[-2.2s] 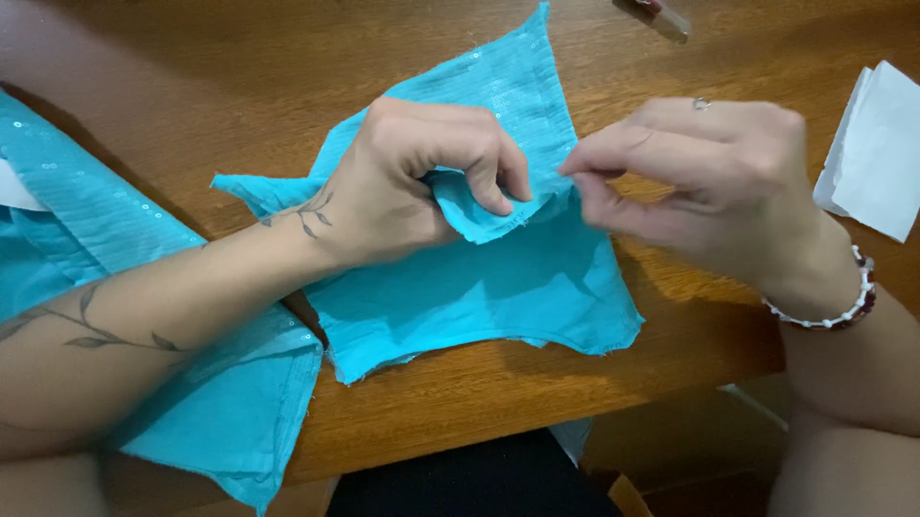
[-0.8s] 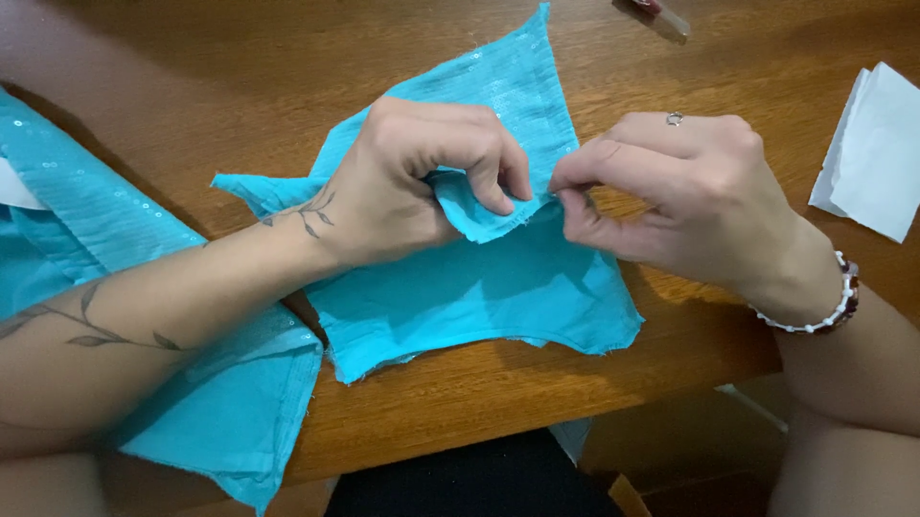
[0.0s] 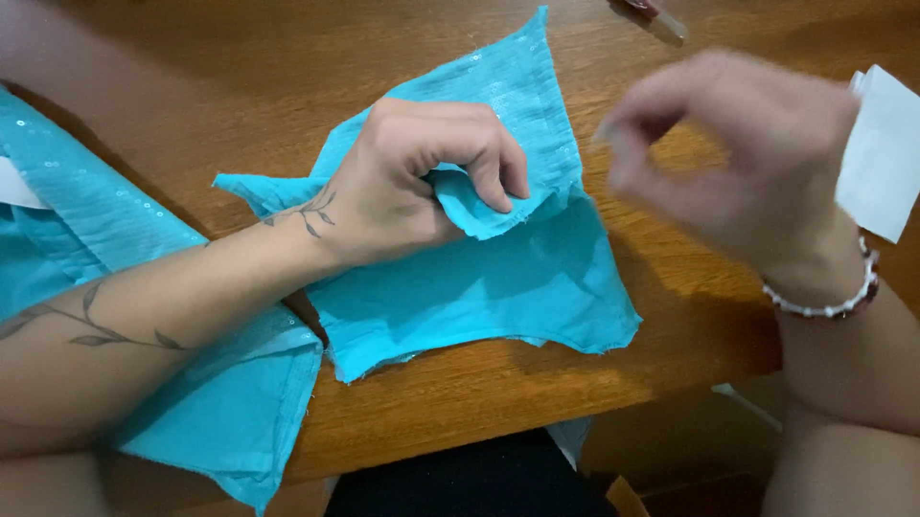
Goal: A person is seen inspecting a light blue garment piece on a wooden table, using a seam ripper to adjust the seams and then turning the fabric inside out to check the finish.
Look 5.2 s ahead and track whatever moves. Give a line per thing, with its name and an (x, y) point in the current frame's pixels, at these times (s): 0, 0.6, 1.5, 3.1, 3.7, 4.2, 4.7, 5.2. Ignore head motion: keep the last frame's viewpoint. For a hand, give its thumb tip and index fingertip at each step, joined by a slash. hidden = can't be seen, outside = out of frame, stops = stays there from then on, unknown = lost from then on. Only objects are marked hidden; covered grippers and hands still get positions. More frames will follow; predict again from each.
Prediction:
left hand: (522, 204)/(485, 214) (514, 194)/(497, 222) (469, 200)/(507, 226) (507, 202)/(473, 225) (496, 195)/(477, 208) (466, 142)/(508, 141) (541, 221)/(517, 208) (545, 197)/(513, 190)
right hand: (626, 109)/(617, 131) (640, 18)/(656, 47) (556, 186)/(552, 178) (551, 208)/(542, 201) outside/(726, 3) outside (569, 219)/(548, 209) (576, 192)/(578, 185)

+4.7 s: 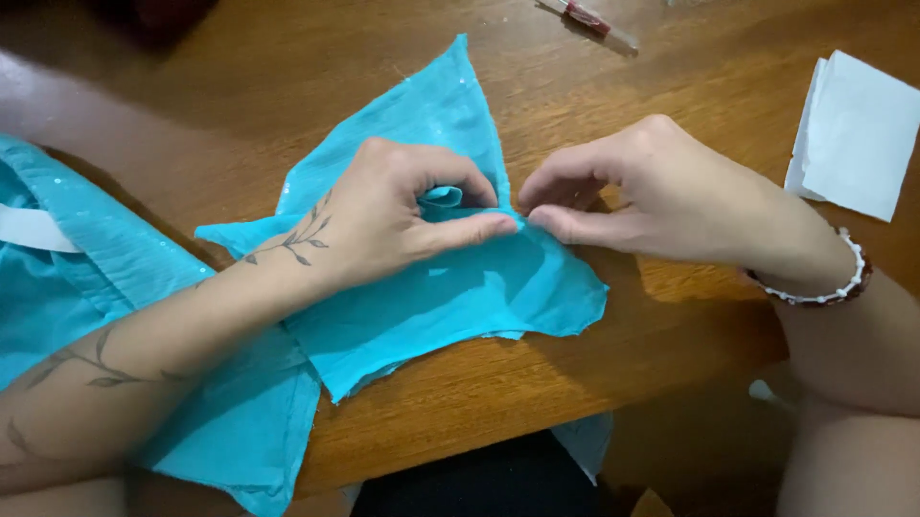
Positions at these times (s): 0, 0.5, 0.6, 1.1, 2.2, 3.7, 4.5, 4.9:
small light blue fabric piece: (448, 256) (439, 266) (431, 264) (415, 271) (415, 275) (419, 271) (418, 276) (407, 274)
left hand: (509, 228)/(489, 219) (499, 204)/(472, 201) (485, 198)/(465, 198) (484, 208)/(494, 165) (482, 210)/(495, 142) (487, 206)/(493, 134) (490, 211)/(497, 143) (474, 190)/(486, 161)
right hand: (538, 225)/(519, 217) (539, 198)/(538, 192) (531, 205)/(540, 199) (506, 194)/(497, 179) (503, 184)/(494, 174) (523, 166)/(535, 186) (532, 166)/(525, 189) (523, 168)/(541, 181)

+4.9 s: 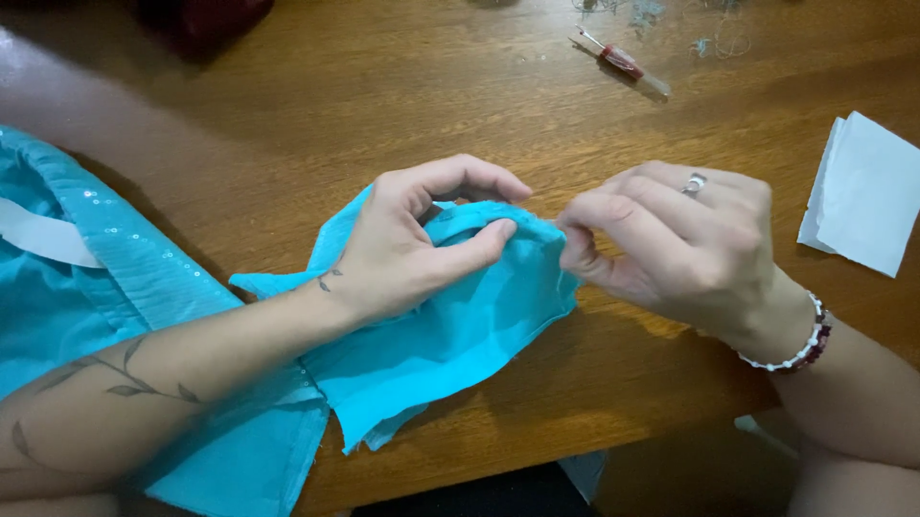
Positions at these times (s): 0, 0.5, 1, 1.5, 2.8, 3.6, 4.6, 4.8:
left hand: (510, 226)/(524, 199) (517, 232)/(525, 211) (517, 233)/(524, 215) (511, 225)/(519, 211) (517, 236)/(524, 210) (518, 245)/(520, 139) (518, 253)/(536, 170) (518, 257)/(537, 172)
right hand: (562, 210)/(577, 223) (543, 224)/(540, 220) (574, 215)/(560, 234) (677, 156)/(671, 168) (656, 86)/(642, 88) (519, 223)/(521, 216) (577, 179)/(576, 201) (541, 220)/(549, 227)

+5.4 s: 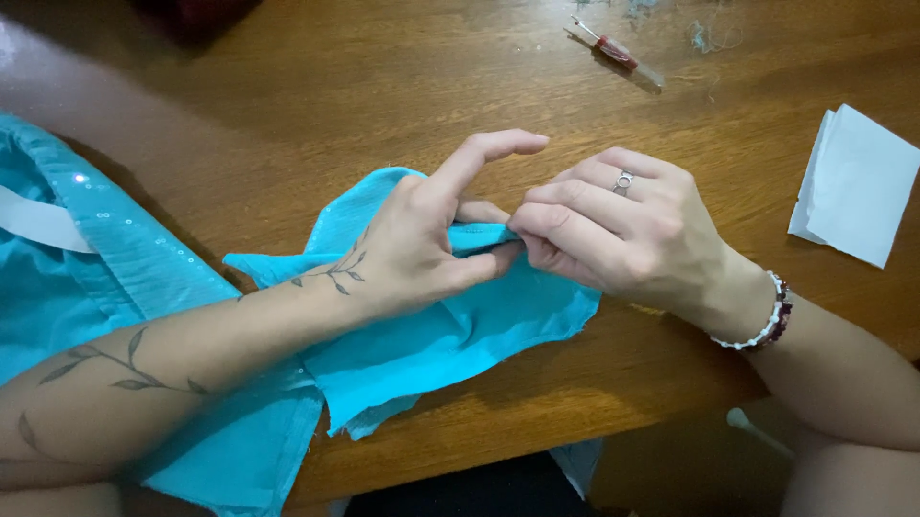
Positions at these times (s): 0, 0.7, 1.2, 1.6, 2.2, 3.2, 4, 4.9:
small light blue fabric piece: (443, 304) (445, 305) (440, 310) (438, 312) (438, 311) (425, 280) stops
left hand: (510, 252)/(532, 149) (515, 249)/(537, 154) (500, 255)/(544, 146) (512, 252)/(545, 148) (509, 250)/(542, 165) (502, 205)/(502, 198) (521, 234)/(509, 219) (495, 229)/(489, 223)
right hand: (525, 217)/(526, 218) (538, 208)/(541, 215) (513, 233)/(518, 228) (544, 203)/(539, 219) (560, 207)/(563, 215) (666, 104)/(652, 106) (568, 229)/(544, 257) (782, 46)/(761, 119)

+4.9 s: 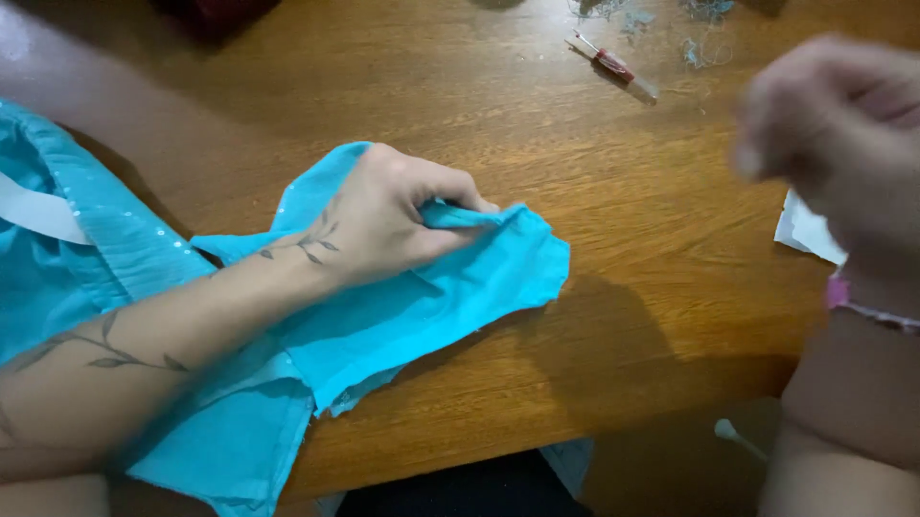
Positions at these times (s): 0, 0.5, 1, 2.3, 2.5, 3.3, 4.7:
left hand: (496, 230)/(490, 224) (493, 223)/(490, 215) (495, 225)/(491, 215) (502, 246)/(468, 236) (505, 248)/(470, 239) (498, 254)/(476, 242) (496, 251)/(473, 241)
right hand: (768, 61)/(748, 129) outside/(767, 25) (713, 48)/(755, 39) (519, 235)/(500, 226) (523, 231)/(511, 229) (501, 253)/(504, 239) (666, 67)/outside

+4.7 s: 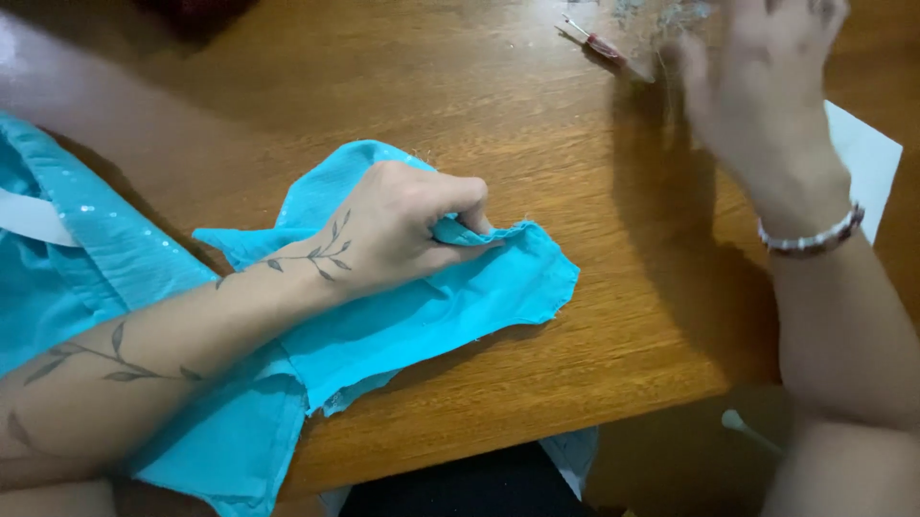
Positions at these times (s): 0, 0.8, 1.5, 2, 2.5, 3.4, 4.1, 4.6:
small light blue fabric piece: (423, 287) (422, 288) (420, 287) (413, 290) (397, 303) (387, 337) (378, 354) (379, 357)
left hand: (492, 245)/(468, 235) (487, 245)/(472, 236) (492, 246)/(468, 235) (511, 264)/(491, 219) (488, 258)/(492, 242) (457, 296)/(439, 356) (478, 307)/(494, 320) (474, 304)/(482, 339)
right hand: (662, 53)/outside (541, 226)/(525, 224) (666, 55)/(644, 69) outside/(741, 18) (527, 247)/(522, 223) (531, 266)/(545, 287) (522, 288)/(526, 302) (526, 286)/(514, 295)

